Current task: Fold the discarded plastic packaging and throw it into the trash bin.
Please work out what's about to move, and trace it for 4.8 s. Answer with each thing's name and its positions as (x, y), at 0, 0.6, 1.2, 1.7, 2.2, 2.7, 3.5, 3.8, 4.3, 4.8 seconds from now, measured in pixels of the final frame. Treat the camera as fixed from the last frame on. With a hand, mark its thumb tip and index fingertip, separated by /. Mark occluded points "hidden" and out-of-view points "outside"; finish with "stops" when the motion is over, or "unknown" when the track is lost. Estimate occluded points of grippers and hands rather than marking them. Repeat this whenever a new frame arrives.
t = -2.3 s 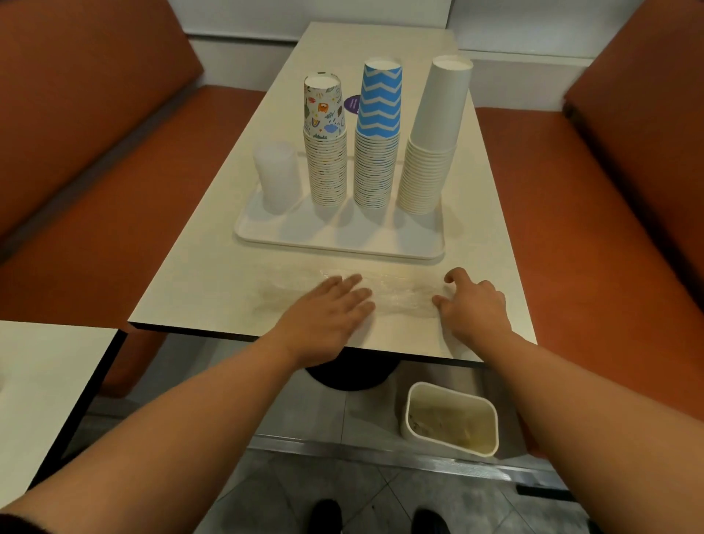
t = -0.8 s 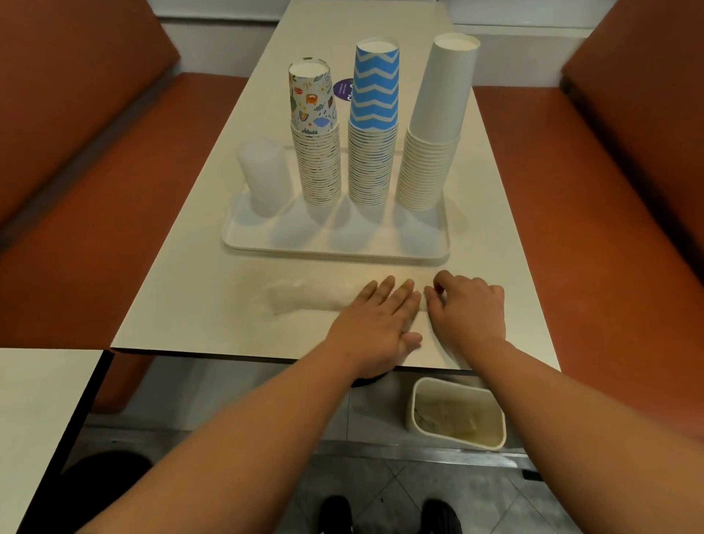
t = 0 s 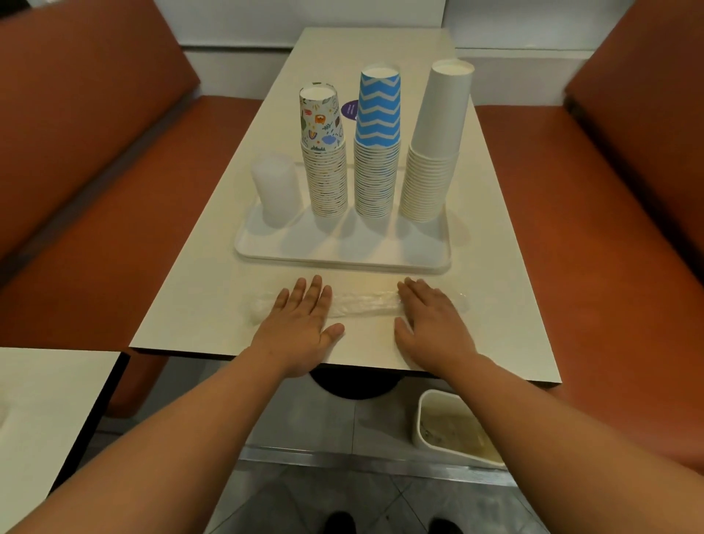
clear plastic wrapper: (361, 304) (315, 351) (394, 252) (642, 154) outside outside (650, 388) (555, 456) (475, 433) (465, 430)
left hand: (339, 322)/(327, 283) (376, 281)/(380, 290) (443, 168)/(442, 178) (579, 134)/(589, 190) outside outside (657, 400)/(646, 398) (549, 458)/(556, 461) (466, 433)/(467, 429) (464, 429)/(458, 422)
right hand: (396, 315)/(395, 282) (387, 281)/(370, 256) (466, 165)/(443, 125) (675, 92)/(673, 55) outside outside (647, 419)/(633, 397) (573, 482)/(559, 456) (506, 447)/(513, 432) (506, 441)/(512, 428)

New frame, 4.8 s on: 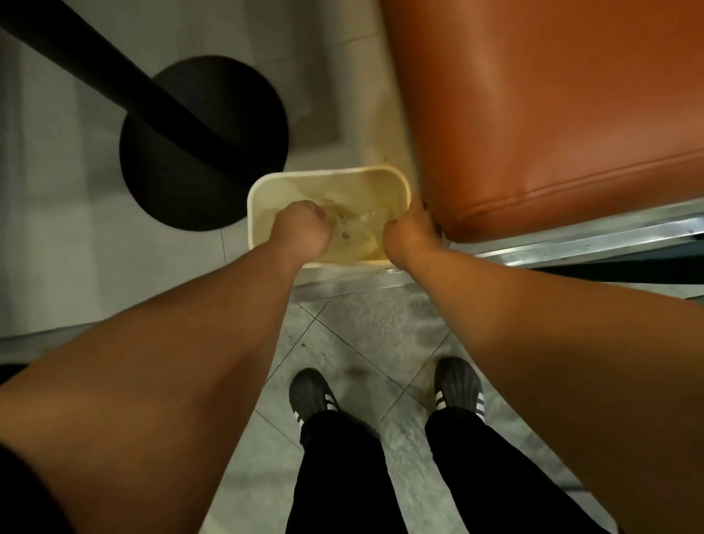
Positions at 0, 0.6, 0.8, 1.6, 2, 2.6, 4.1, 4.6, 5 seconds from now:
clear plastic wrapper: (336, 226) hidden hidden hidden hidden hidden (187, 239) stops
left hand: (328, 224)/(325, 216) outside unknown

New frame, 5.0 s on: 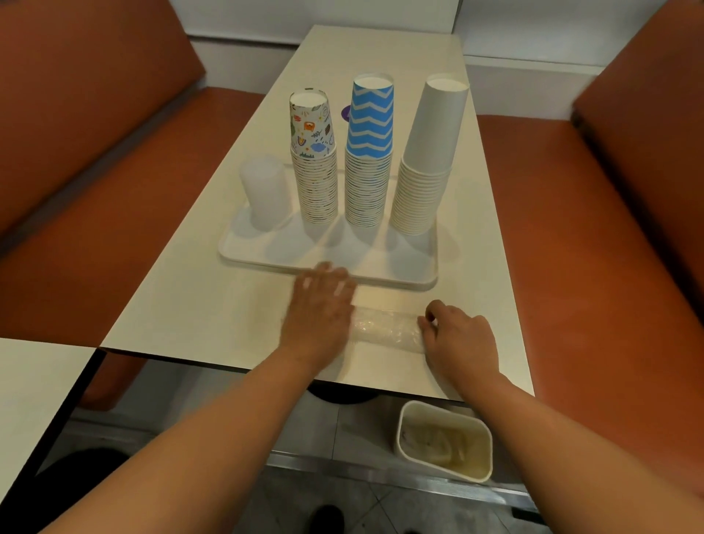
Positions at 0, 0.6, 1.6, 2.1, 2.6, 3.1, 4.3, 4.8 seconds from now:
clear plastic wrapper: (383, 328) (366, 329) (378, 349) (411, 233) (504, 164) (671, 230) (463, 448) (443, 443)
left hand: (352, 305)/(352, 286) (334, 342)/(326, 298) (405, 317)/(395, 297) (411, 202)/(395, 202) (494, 132)/(470, 88) (650, 211)/(668, 172) (456, 459)/(457, 448) (443, 443)/(431, 436)
right hand: (425, 312)/(429, 318) (400, 340)/(409, 303) (420, 287)/(393, 280) (453, 183)/(439, 184) (514, 151)/(498, 155) outside/(664, 183) (528, 467)/(529, 474) (487, 457)/(497, 444)

